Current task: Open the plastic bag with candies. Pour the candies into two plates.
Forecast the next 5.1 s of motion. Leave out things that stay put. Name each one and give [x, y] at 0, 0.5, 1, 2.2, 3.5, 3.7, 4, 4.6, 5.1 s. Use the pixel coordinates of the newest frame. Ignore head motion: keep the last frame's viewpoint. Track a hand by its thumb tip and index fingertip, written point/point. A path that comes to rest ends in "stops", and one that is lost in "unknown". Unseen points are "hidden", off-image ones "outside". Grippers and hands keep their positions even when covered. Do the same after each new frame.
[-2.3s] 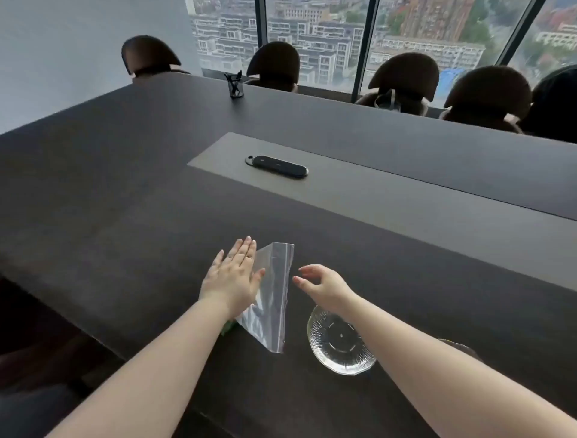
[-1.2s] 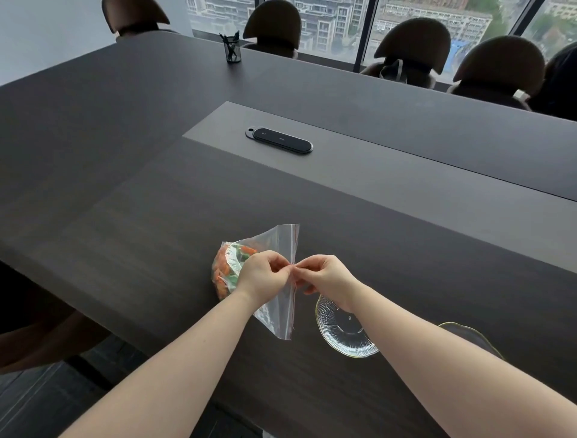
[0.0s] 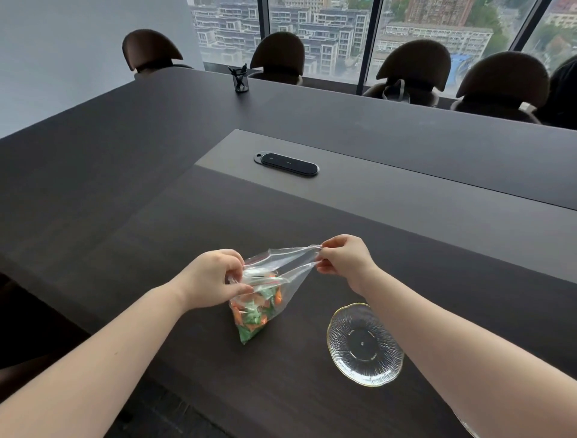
clear plastic zip bag: [264, 289] [290, 265] [370, 258] [419, 337] [433, 303] [443, 300] [472, 308] [557, 351] outside
left hand: [251, 292]/[239, 288] [280, 223]/[273, 223] [355, 227]/[349, 225] [354, 349]/[377, 347] [377, 319]/[374, 313] [382, 309]/[381, 305] [408, 301]/[412, 301] [503, 302]/[507, 308] [555, 344]/[557, 349]
right hand: [324, 256]/[321, 251] [347, 256]/[335, 267] [371, 267]/[347, 274] [447, 314]/[472, 315] [459, 275]/[491, 279] [473, 277]/[502, 280] [512, 294]/[547, 301] outside outside

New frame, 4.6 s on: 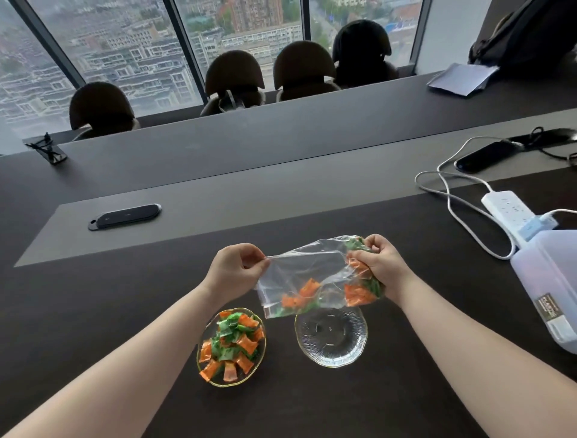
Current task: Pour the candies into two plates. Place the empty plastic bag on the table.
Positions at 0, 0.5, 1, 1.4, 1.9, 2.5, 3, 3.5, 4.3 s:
clear plastic zip bag: [316, 276] [367, 285] [358, 290] [353, 302] [349, 298] [345, 294] [337, 294] [284, 280] [96, 321]
left hand: [267, 263]/[267, 266] [316, 271]/[314, 275] [313, 316]/[305, 314] [327, 288]/[314, 266] [339, 252]/[334, 247] [321, 251]/[315, 251] [306, 254]/[304, 253] [245, 238]/[246, 237] [67, 269]/[62, 278]
right hand: [350, 254]/[365, 251] [394, 264]/[411, 261] [354, 271]/[356, 244] [348, 278]/[331, 235] [352, 279]/[332, 223] [366, 260]/[369, 257] [354, 255]/[355, 251] [306, 239]/[305, 231] [114, 277]/[122, 271]

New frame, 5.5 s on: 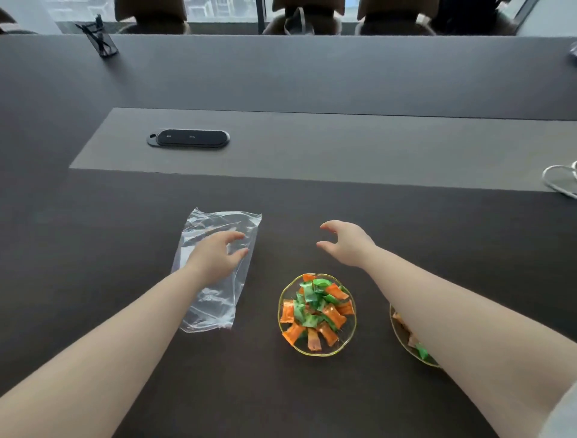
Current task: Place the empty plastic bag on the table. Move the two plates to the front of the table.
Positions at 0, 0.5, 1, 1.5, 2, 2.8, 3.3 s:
gold-rimmed glass plate: [317, 315] [317, 315] [323, 313] [348, 251] [367, 157] [374, 143] [375, 142]
gold-rimmed glass plate: [426, 329] [426, 329] [429, 322] [432, 255] [456, 163] [453, 151] [452, 149]
left hand: [247, 249]/[243, 234] [300, 300]/[293, 275] [293, 322]/[283, 305] [317, 264]/[321, 258] [345, 177]/[345, 171] [357, 155]/[353, 155] [354, 163]/[346, 160]
right hand: [319, 241]/[322, 224] [466, 301]/[464, 280] [469, 326]/[463, 322] [466, 270]/[462, 263] [475, 184]/[475, 179] [466, 168]/[465, 169] [463, 172]/[464, 175]

